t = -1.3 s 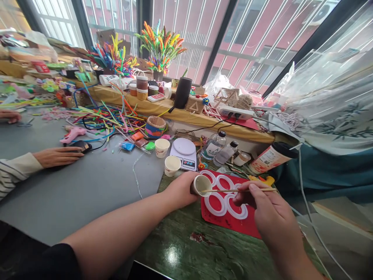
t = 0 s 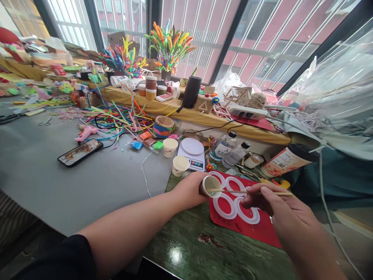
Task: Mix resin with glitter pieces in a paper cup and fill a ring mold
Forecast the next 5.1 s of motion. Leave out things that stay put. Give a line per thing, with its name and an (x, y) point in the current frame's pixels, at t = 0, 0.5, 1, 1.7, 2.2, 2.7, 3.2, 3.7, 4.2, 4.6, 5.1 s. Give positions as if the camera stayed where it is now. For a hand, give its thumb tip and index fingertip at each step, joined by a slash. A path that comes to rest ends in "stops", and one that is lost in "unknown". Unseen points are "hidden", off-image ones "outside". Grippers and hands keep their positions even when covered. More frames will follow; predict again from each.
wooden stirring stick: (249, 192) (252, 188) (255, 188) (250, 189) (249, 188) (254, 188) (256, 190) (253, 186) (268, 195) (272, 205) (245, 191)
left hand: (210, 199)/(214, 186) (207, 194)/(213, 179) (209, 193)/(213, 180) (208, 193)/(212, 177) (208, 192)/(212, 178) (207, 192)/(213, 179) (209, 192)/(214, 181) (208, 193)/(214, 181) (211, 193)/(213, 177) stops
right hand: (259, 183)/(251, 188) (267, 182)/(250, 189) (267, 183)/(250, 189) (266, 181)/(253, 191) (266, 182)/(251, 190) (266, 183)/(250, 190) (262, 184)/(249, 190) (273, 181)/(256, 187) (299, 193)/(278, 196) (303, 208)/(283, 208) (261, 194)/(245, 189)

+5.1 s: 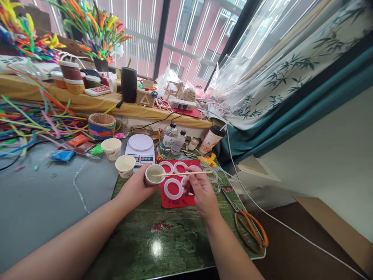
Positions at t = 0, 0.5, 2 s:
wooden stirring stick: (182, 173) (180, 162) (171, 156)
red mat: (182, 184) (186, 182) (188, 192)
white silicone ring mold: (195, 171) (195, 171) (202, 180)
white silicone ring mold: (190, 186) (190, 186) (192, 194)
left hand: (160, 184)/(159, 169) (159, 178)/(153, 163) (169, 178)/(157, 163)
right hand: (191, 173)/(184, 172) (178, 193)/(180, 179) (207, 220)/(197, 208)

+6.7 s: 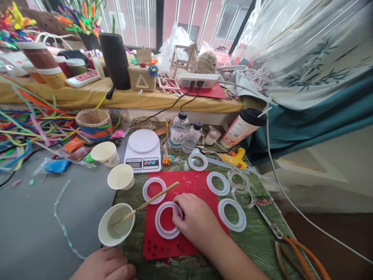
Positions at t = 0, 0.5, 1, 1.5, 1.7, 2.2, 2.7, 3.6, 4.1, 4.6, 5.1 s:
paper cup of resin: (117, 226) (117, 226) (117, 226) (117, 226) (117, 226) (114, 221) (162, 207) (160, 200) (152, 194) (155, 198) (156, 198)
wooden stirring stick: (147, 204) (147, 204) (147, 204) (147, 204) (147, 204) (143, 197) (213, 219) (214, 201) (222, 191) (231, 195) (223, 198)
white silicone ring mold: (154, 191) (154, 191) (159, 189) (179, 202) (179, 202) stops
white silicone ring mold: (168, 220) (219, 158) (217, 160) stops
right hand: (179, 209)/(176, 210) (219, 159)/(222, 158) (169, 201)/(164, 203) (195, 204)/(191, 206) (195, 205)/(192, 206) (187, 215)/(185, 217) (227, 207)/(208, 202) (233, 196)/(223, 199) (246, 188)/(242, 191) (246, 191)/(243, 193) (234, 192)/(229, 195)

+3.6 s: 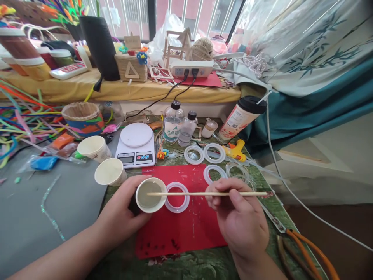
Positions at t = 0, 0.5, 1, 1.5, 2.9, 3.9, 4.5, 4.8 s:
paper cup of resin: (151, 195) (141, 189) (145, 193) (146, 192) (150, 192) (154, 191) stops
wooden stirring stick: (207, 194) (217, 183) (228, 187) (219, 191) (220, 190) stops
left hand: (150, 201)/(152, 181) (147, 194)/(144, 174) (145, 199)/(148, 177) (143, 198)/(148, 175) (145, 200)/(148, 179) (148, 198)/(153, 178) stops
right hand: (228, 187)/(218, 191) (243, 179)/(239, 182) (243, 182)/(240, 184) (231, 184)/(225, 188) (231, 182)/(221, 188) (230, 183)/(220, 190) (229, 181)/(217, 188) (230, 181)/(217, 189)

